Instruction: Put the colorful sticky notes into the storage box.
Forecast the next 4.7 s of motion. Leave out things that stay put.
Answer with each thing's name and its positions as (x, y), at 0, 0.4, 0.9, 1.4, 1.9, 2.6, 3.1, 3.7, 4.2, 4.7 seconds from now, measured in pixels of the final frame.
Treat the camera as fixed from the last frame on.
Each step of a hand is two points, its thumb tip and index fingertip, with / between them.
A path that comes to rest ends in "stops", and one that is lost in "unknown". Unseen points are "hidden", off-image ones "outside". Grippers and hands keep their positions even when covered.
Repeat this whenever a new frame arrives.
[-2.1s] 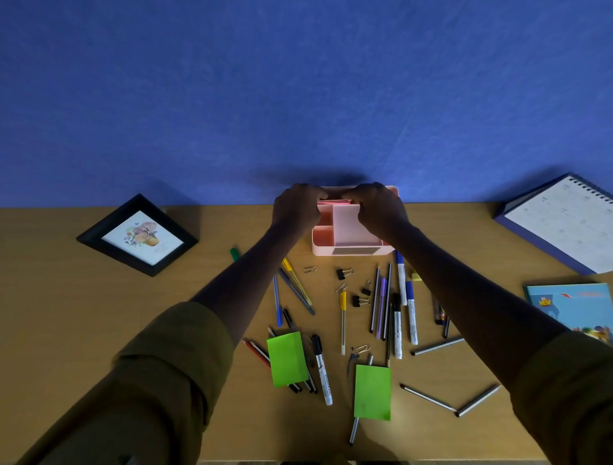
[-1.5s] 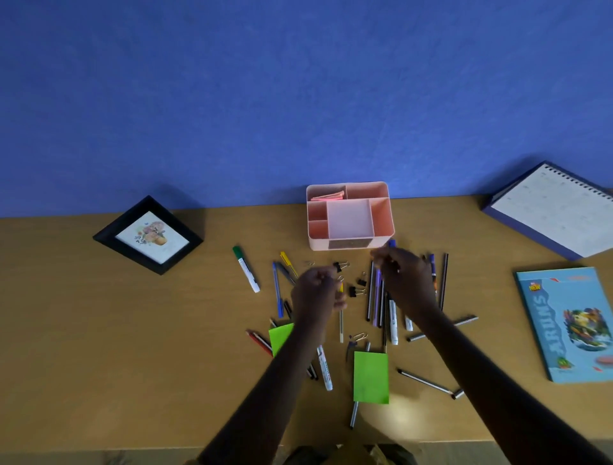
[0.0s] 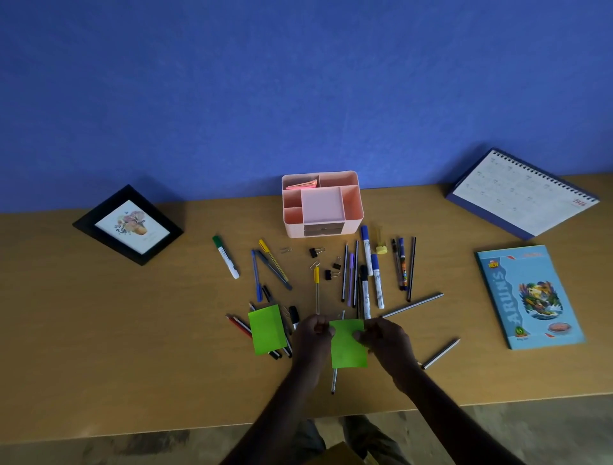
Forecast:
green sticky note pad: (349, 343) (343, 335) (326, 325) (323, 272) (303, 176) (299, 173) (301, 180) stops
left hand: (332, 331)/(331, 323) (329, 317)/(331, 312) (332, 309)/(335, 304) (313, 263)/(314, 257) (288, 169)/(289, 166) (286, 166)/(287, 164) (287, 176)/(289, 171) (276, 179)/(279, 177) (253, 279)/(252, 276) (253, 338)/(246, 336)
right hand: (358, 336)/(361, 330) (336, 334)/(342, 323) (330, 330)/(332, 312) (335, 264)/(336, 259) (322, 170)/(319, 166) (315, 164)/(312, 165) (320, 174)/(315, 175) (322, 182)/(317, 178) (303, 258)/(297, 256) (282, 345)/(276, 331)

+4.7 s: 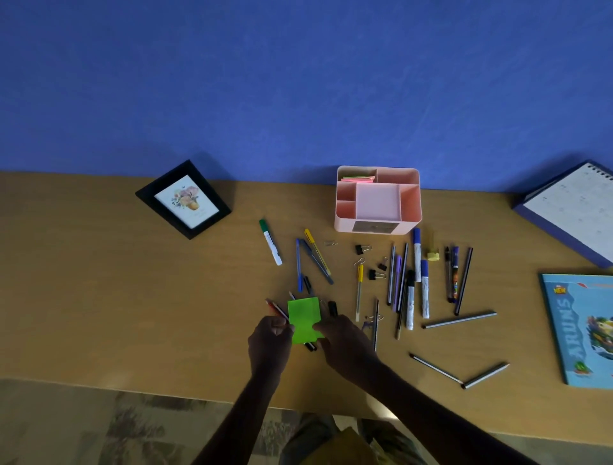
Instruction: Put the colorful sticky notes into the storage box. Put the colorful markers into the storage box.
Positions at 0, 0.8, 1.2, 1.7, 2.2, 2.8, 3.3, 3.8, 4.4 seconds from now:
green sticky note pad: (306, 320) (308, 319) (327, 301) (357, 235) (366, 161) (361, 170) (357, 176) stops
left hand: (291, 327)/(285, 325) (299, 324)/(299, 325) (311, 306)/(312, 303) (341, 218)/(341, 206) (352, 149)/(353, 147) (348, 160)/(347, 160) (342, 170)/(347, 164) (318, 176)/(321, 174) (331, 255)/(335, 251)
right hand: (320, 340)/(316, 325) (321, 338)/(317, 322) (338, 282)/(341, 259) (370, 218)/(365, 213) (394, 150)/(384, 141) (379, 167)/(374, 160) (378, 176)/(370, 167) (397, 189)/(397, 179) (431, 271)/(429, 252)

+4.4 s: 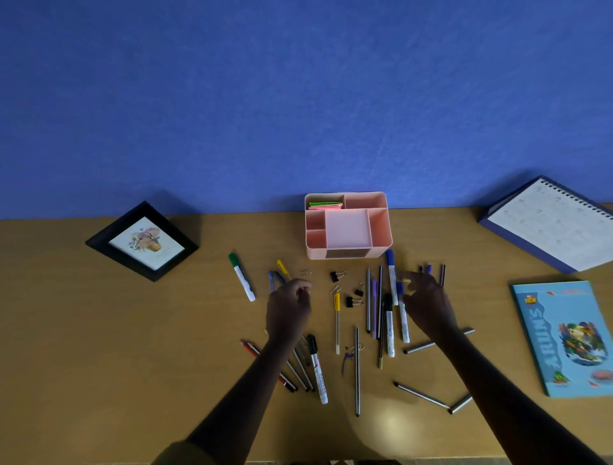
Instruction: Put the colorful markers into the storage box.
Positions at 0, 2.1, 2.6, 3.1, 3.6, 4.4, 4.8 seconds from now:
blue-capped white marker: (402, 313) (320, 215) (322, 223) stops
black-capped white marker: (390, 325) hidden (399, 306) (351, 278) (299, 215) (307, 211) (308, 217)
right hand: (406, 294)/(403, 275) (324, 206)/(319, 197) (335, 208)/(337, 196) (400, 247)/(395, 247) (409, 285)/(403, 291) (402, 273)/(403, 277) (395, 258)/(398, 252)

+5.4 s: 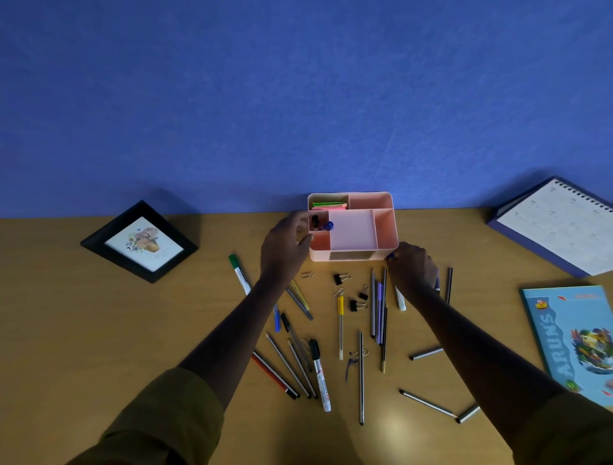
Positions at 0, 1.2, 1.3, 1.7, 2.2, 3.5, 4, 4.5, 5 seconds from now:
blue-capped white marker: (398, 288) (370, 235) (348, 213) (317, 203) (321, 213) (326, 217) stops
green-capped white marker: (239, 274) (237, 283) (237, 283) (234, 286) (231, 283) (278, 197) (303, 199) (310, 208) (312, 216)
black-capped white marker: (320, 375) (320, 375) (320, 375) (320, 375) (320, 375) (320, 375) (323, 396) (331, 398) (326, 335)
left hand: (314, 232)/(306, 212) (238, 268)/(223, 256) (237, 268)/(224, 255) (239, 270)/(228, 256) (239, 268)/(228, 252) (273, 186)/(263, 176) (301, 187)/(295, 175) (307, 203)/(308, 193) (305, 211)/(312, 203)
right hand: (395, 253)/(396, 259) (384, 205)/(384, 195) (369, 191)/(371, 178) (334, 189)/(334, 177) (331, 210)/(328, 206) (305, 339)/(305, 342) (307, 349)/(307, 341) (309, 340)/(310, 331) (327, 315)/(327, 304)

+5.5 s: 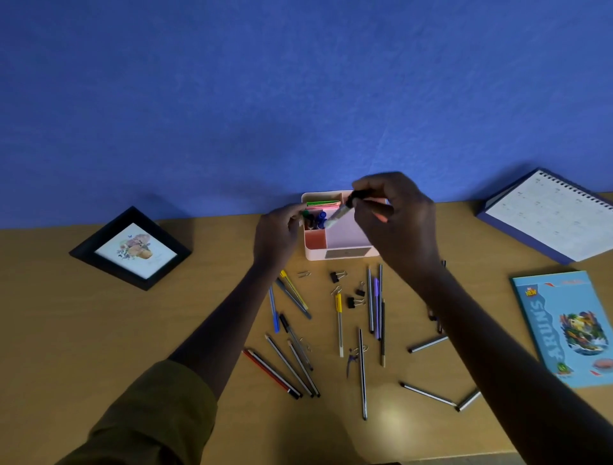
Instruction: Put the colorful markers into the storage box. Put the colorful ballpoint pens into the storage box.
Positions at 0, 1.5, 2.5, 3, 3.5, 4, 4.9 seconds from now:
black-capped white marker: (342, 210) (311, 216) stops
blue ballpoint pen: (274, 309) (274, 309) (268, 304) (287, 290) (328, 231) (327, 229) (322, 247)
left hand: (298, 216)/(301, 200) (251, 282)/(254, 276) (266, 306)/(268, 312) (293, 292)/(292, 295) (278, 282)/(275, 286) (281, 258)/(270, 262) (292, 230)/(289, 229)
right hand: (364, 200)/(364, 186) (321, 214)/(314, 204) (311, 323)/(304, 315) (304, 303)/(299, 293) (341, 233)/(347, 227) (336, 221)/(339, 211) (323, 235)/(331, 231)

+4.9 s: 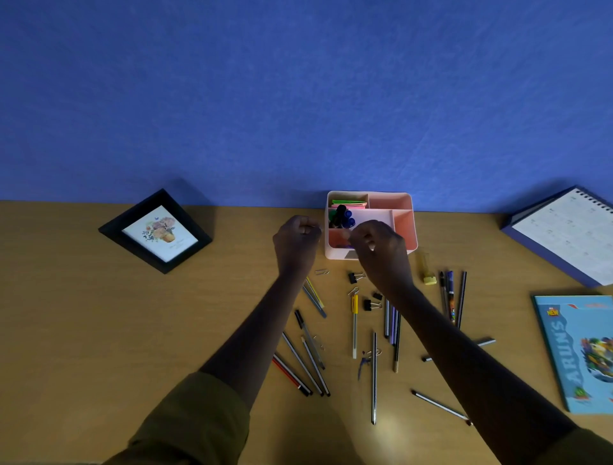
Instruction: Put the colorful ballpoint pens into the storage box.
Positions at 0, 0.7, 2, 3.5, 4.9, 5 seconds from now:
blue ballpoint pen: (347, 245) (347, 245) (351, 245) (348, 229) stops
grey ballpoint pen: (315, 300) (315, 300) (315, 300) (309, 300) (329, 222) (339, 219)
left hand: (318, 226)/(314, 226) (326, 209)/(328, 193) (280, 251)/(282, 245) (307, 272)/(292, 279) (305, 202)/(299, 190) (314, 198)/(308, 186)
right hand: (351, 235)/(358, 231) (350, 213)/(350, 199) (352, 247)/(356, 236) (350, 273)/(351, 273) (356, 299)/(358, 291) (356, 297)/(358, 291)

